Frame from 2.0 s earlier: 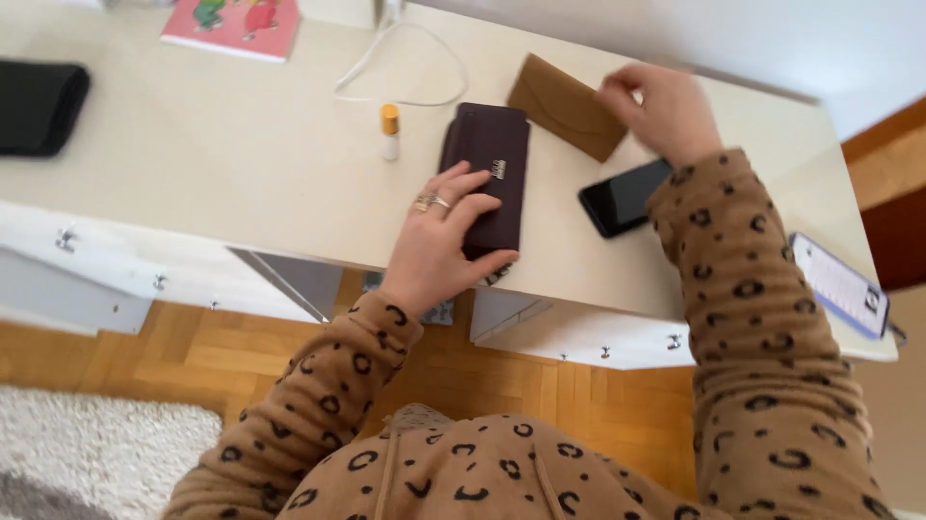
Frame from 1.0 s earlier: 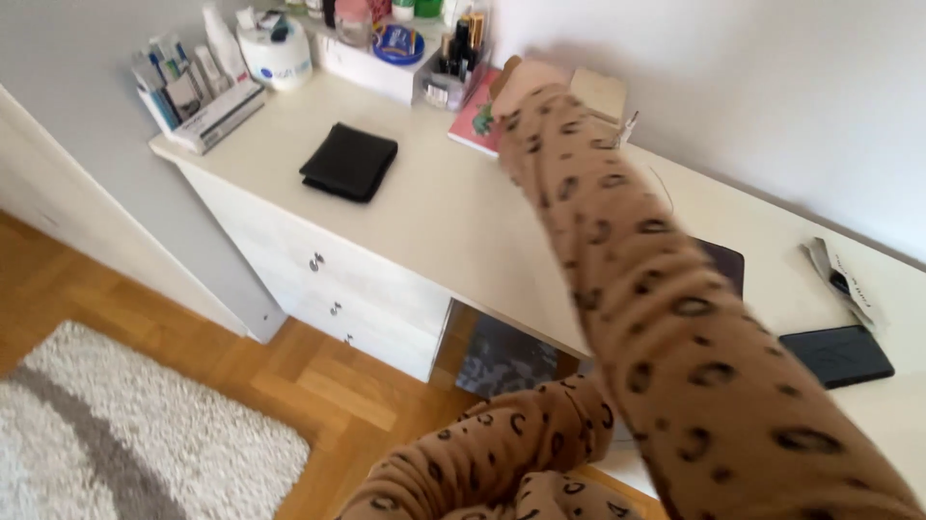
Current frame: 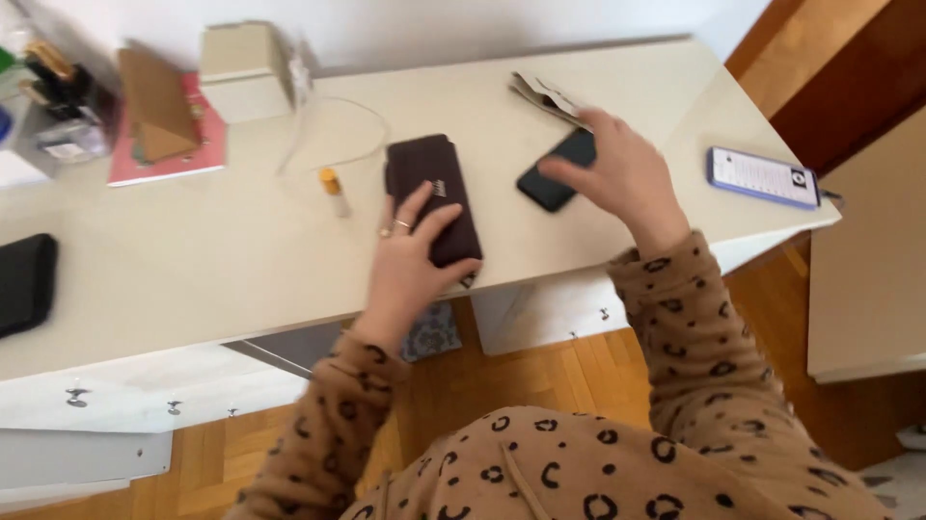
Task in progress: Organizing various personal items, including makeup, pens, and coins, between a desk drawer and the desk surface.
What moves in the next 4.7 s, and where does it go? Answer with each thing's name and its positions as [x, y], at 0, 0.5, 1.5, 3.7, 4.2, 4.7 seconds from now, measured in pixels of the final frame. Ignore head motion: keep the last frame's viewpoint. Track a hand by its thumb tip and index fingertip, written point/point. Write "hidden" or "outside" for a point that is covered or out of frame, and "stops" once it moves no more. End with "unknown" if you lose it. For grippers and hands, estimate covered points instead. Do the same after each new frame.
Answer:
burgundy long wallet: [431, 199] [439, 137] [423, 109] stops
black smartphone: [558, 169] [525, 158] [472, 102] [472, 102] hidden hidden
folded printed cleaning cloth: [547, 98] [547, 98] [539, 89] [437, 115] hidden hidden
left hand: [475, 269]/[457, 210] [480, 201]/[464, 143] [381, 139]/[365, 131] unknown
right hand: [534, 170]/[577, 117] [524, 207]/[523, 163] [547, 114]/[546, 95] [270, 269]/[252, 264] [256, 354]/[206, 314] [202, 320]/[209, 297]

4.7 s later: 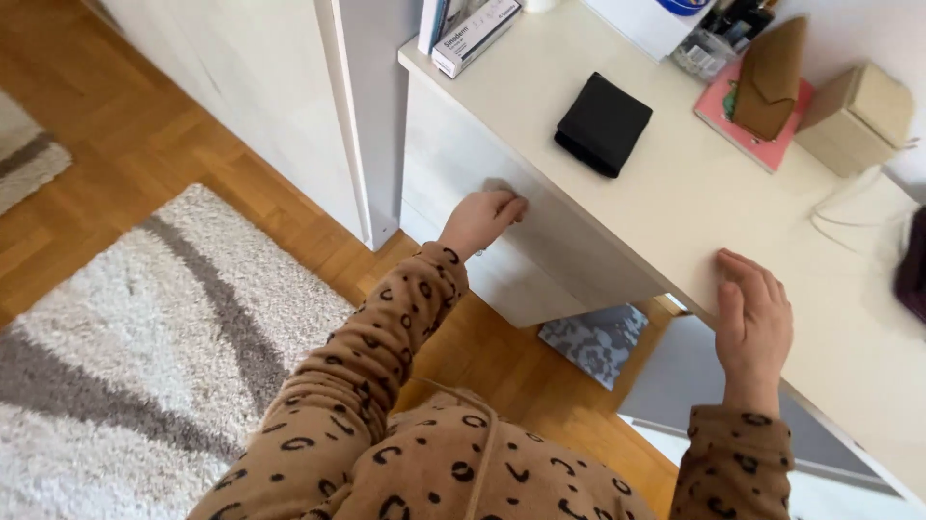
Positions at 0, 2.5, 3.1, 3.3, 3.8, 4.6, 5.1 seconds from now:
white desk drawer: [514, 202] [486, 226] [495, 237] stops
left hand: [521, 197]/[519, 225] [432, 298]/[433, 293] [434, 294]/[433, 292] [435, 293]/[435, 293] [442, 293]/[430, 302] [440, 292]/[435, 299] [442, 294]/[429, 306]

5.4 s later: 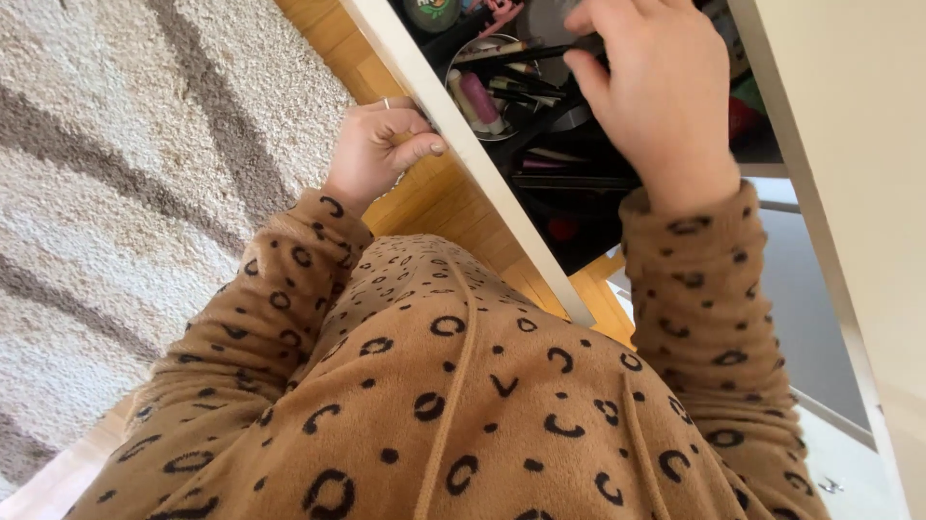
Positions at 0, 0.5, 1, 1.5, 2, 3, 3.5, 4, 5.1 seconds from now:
round metal tin of makeup: [492, 88] [492, 88] [492, 88] [464, 94] [499, 91] [506, 78] [561, 83] [627, 89] [846, 311]
pink hair claw clip: [501, 14] [501, 14] [501, 14] [501, 14] [501, 14] [494, 29] [556, 13] outside outside
black makeup pencil: [514, 56] [504, 65] [497, 71] hidden hidden hidden hidden hidden hidden
left hand: [447, 144]/[428, 149] [445, 145]/[434, 148] [447, 147]/[433, 149] [444, 145]/[430, 152] [445, 146]/[431, 147] [406, 50]/[380, 35] unknown
right hand: [576, 54]/[582, 35] [550, 75]/[570, 68] [518, 92]/[540, 48] [459, 97]/[492, 47] [481, 138]/[512, 39] [509, 146]/[525, 16] unknown

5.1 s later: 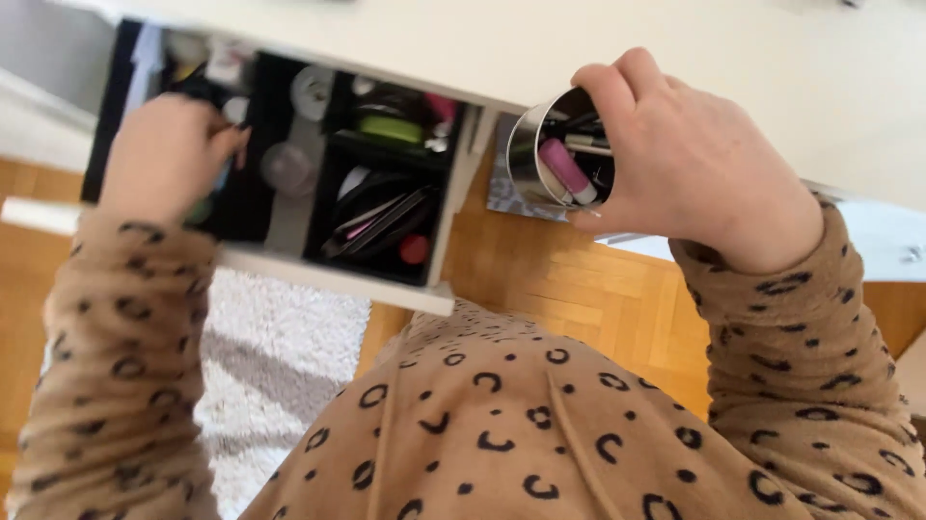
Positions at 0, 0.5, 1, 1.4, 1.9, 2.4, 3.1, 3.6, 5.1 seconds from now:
round metal tin of makeup: [564, 152] [686, 87] [662, 109] [452, 230] [396, 238] [400, 243] [407, 238] [407, 235] [395, 224]
black makeup pencil: hidden hidden hidden hidden [430, 215] [437, 206] [445, 195] [420, 217] [404, 183]
left hand: [243, 137]/[231, 163] [264, 140]/[233, 148] [269, 135]/[222, 114] [437, 243]/[411, 170] [374, 277]/[360, 197] [399, 272]/[362, 193] [398, 269]/[359, 197] [395, 267]/[359, 196] [373, 253]/[355, 194]
right hand: [571, 218]/[585, 85] [684, 142]/[712, 26] [660, 165]/[677, 43] [460, 288]/[444, 164] [435, 279]/[414, 165] [388, 230]/[387, 218] [463, 182]/[466, 184] [454, 215]/[446, 185] [504, 199]/[499, 204]

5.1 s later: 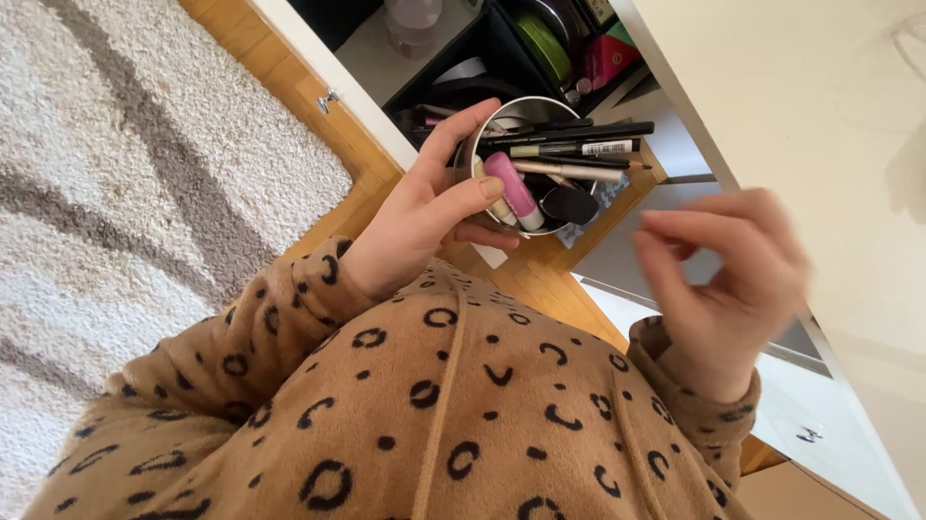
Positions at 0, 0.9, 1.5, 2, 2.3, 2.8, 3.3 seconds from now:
round metal tin of makeup: [528, 166] [562, 185] [814, 286] [829, 285] [802, 260] [797, 257] [786, 256]
black makeup pencil: [572, 134] [610, 166] [854, 288] [874, 268] [845, 241] [839, 250] [819, 244]
metal tweezers: hidden [528, 258] [759, 334] [808, 348] [803, 323] [805, 323] [793, 318]
left hand: [496, 182]/[499, 105] [521, 186]/[536, 108] [815, 286]/[807, 211] [802, 318]/[791, 260] [768, 302]/[756, 235] [757, 299]/[745, 263] [747, 285]/[732, 254]
right hand: [651, 218]/[653, 222] [590, 235]/[626, 209] [789, 351]/[890, 341] [788, 338]/outside [730, 294]/outside [732, 296]/outside [727, 294]/[923, 257]

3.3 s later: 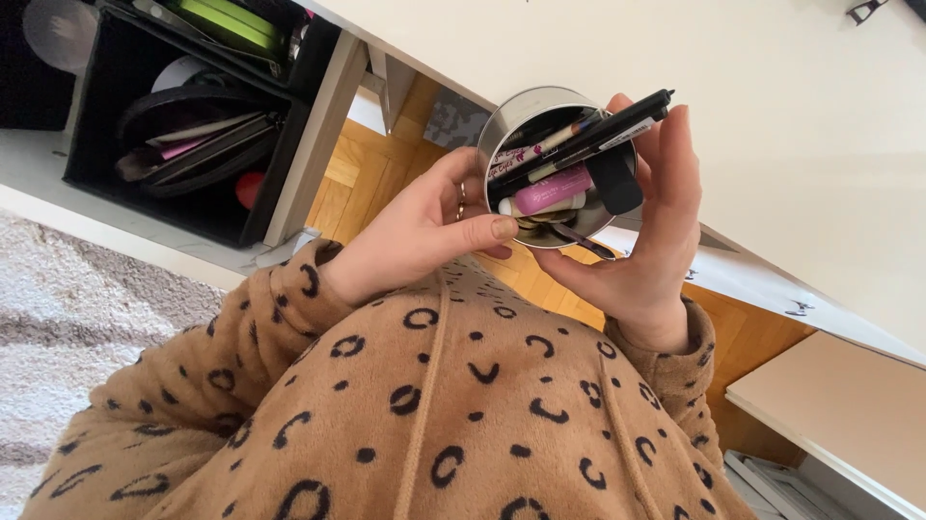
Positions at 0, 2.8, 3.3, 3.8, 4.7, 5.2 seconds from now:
round metal tin of makeup: [554, 168] hidden hidden [634, 21] outside [633, 29]
black open zip pouch: [197, 143] [197, 143] [198, 165] [205, 146] [188, 157] [177, 164]
black makeup pencil: [586, 137] hidden hidden hidden outside outside
metal tweezers: [584, 243] hidden hidden hidden [674, 67] [658, 110]
left hand: [512, 225]/[519, 179] [234, 189]/[182, 162] [216, 204]/[182, 190] [211, 186]/[190, 183] [606, 114]/outside [627, 134]/outside

